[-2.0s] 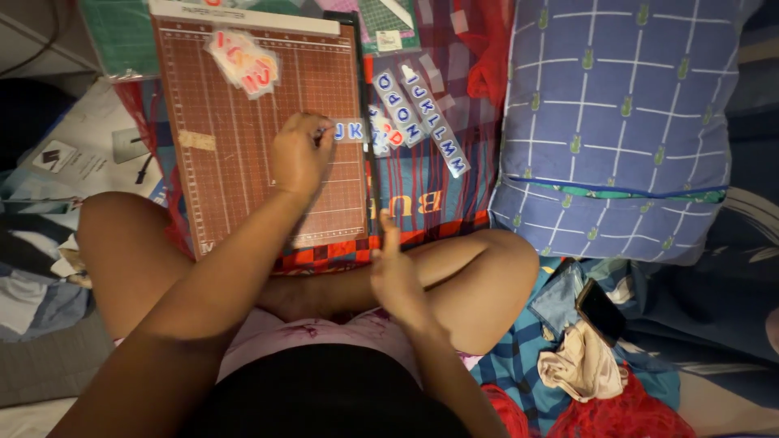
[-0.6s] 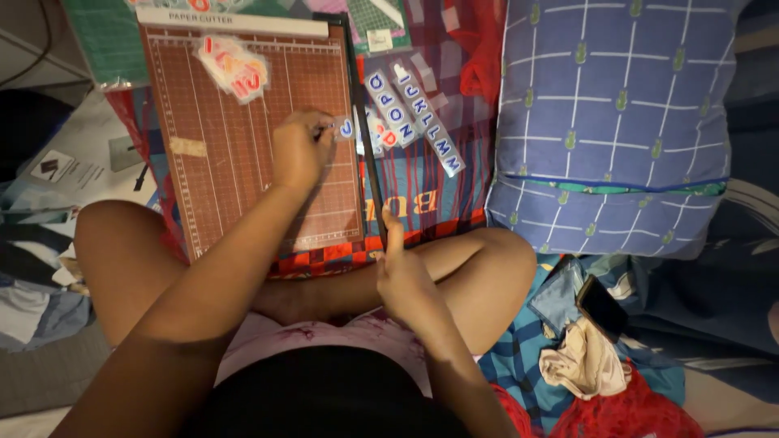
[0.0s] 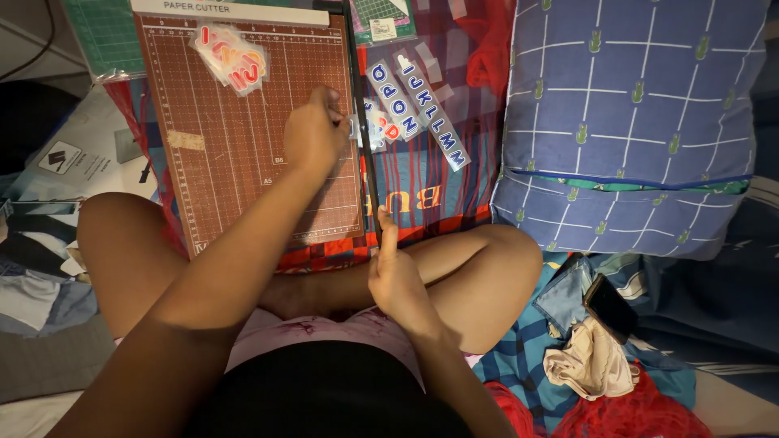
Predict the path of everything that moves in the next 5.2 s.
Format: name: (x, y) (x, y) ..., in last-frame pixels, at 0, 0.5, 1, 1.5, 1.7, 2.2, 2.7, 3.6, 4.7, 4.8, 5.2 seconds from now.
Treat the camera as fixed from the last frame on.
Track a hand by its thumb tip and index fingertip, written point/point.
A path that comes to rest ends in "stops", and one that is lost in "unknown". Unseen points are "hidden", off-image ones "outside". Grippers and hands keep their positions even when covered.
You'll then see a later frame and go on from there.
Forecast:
black paper cutter blade arm: (365, 136) (364, 138) (376, 147) (388, 168) (388, 168) (388, 168) (388, 168) (388, 168) (364, 140) stops
blue letter strip NOPQ: (394, 100) (394, 100) (394, 100) (394, 100) (394, 100) (423, 99) (461, 141) (320, 130) (337, 121) stops
left hand: (345, 122)/(335, 100) (347, 124)/(329, 94) (344, 127)/(324, 99) (405, 106)/(404, 107) (400, 101)/(403, 98) (381, 89)/(376, 69) (461, 137)/(474, 120) (293, 119)/(288, 123) (308, 129)/(308, 136) stops
right hand: (376, 255)/(387, 207) (375, 258)/(385, 213) (393, 259)/(402, 209) (429, 149)/(439, 134) (417, 146)/(433, 124) (445, 130)/(450, 127) (473, 139)/(472, 136) (427, 226)/(432, 199) (376, 261)/(386, 204) (377, 261)/(385, 204) (373, 271)/(390, 203)

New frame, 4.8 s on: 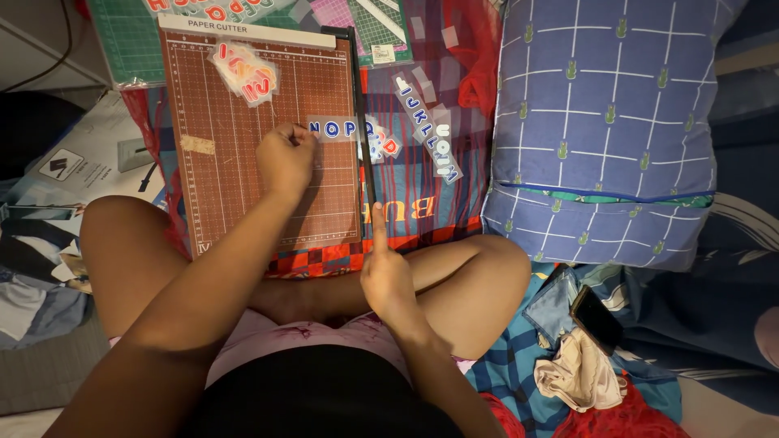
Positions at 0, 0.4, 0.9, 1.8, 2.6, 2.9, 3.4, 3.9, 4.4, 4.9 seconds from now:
black paper cutter blade arm: (364, 146) (366, 146) (365, 143) (360, 138) (362, 147) (362, 147) (366, 148) (364, 139) (360, 138) (382, 164)
blue letter strip NOPQ: (340, 128) (337, 129) (343, 128) (347, 125) (341, 127) (350, 127) (349, 130) (351, 120) (355, 120) hidden
left hand: (314, 132)/(311, 140) (311, 131)/(310, 139) (322, 133)/(320, 138) (329, 131)/(325, 135) (333, 140)/(326, 134) (330, 127)/(331, 134) (329, 129)/(329, 131) (338, 121)/(335, 121) (337, 120)/(334, 120) (391, 116)/(394, 112)
right hand: (376, 263)/(385, 208) (373, 272)/(390, 206) (374, 255)/(387, 201) (366, 259)/(378, 207) (372, 261)/(381, 211) (371, 261)/(382, 209) (384, 259)/(392, 199) (373, 255)/(385, 201) (367, 256)/(377, 200) (457, 175)/(468, 156)

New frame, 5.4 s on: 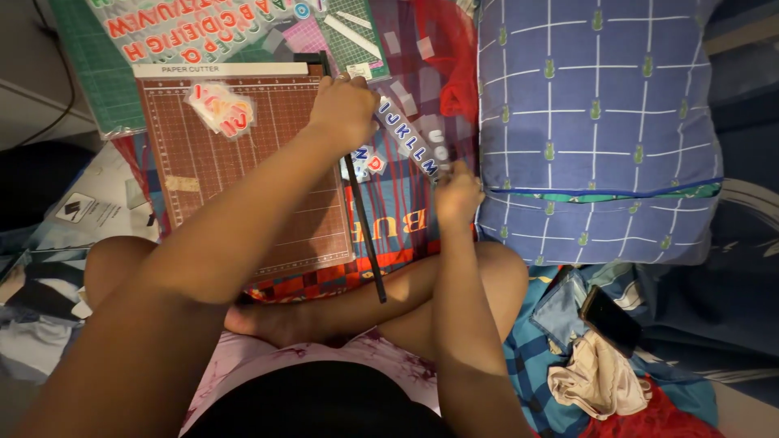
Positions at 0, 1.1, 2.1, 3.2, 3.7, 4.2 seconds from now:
black paper cutter blade arm: (355, 189) (342, 169) stops
blue letter strip UOII: (439, 151) (303, 173) (314, 163) (317, 163) (313, 167) (322, 160)
left hand: (370, 129)/(368, 113) (287, 175)/(297, 164) (297, 163)/(286, 150) (302, 165)/(303, 154) (298, 173)/(305, 159) (307, 162)/(276, 119)
right hand: (443, 174)/(450, 170) (360, 265)/(370, 226) (349, 275)/(356, 222) (356, 283)/(359, 230) stops

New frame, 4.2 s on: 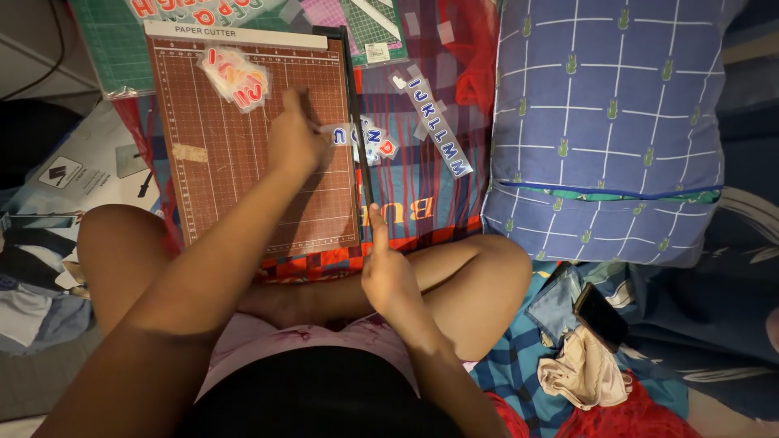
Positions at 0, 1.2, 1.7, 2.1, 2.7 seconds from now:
left hand: (329, 136)/(301, 88) (334, 139)/(321, 135) (331, 133)/(312, 108) stops
right hand: (371, 262)/(379, 206) (376, 253)/(383, 201) (372, 254)/(380, 198) (368, 251)/(378, 200) (362, 249)/(371, 205)

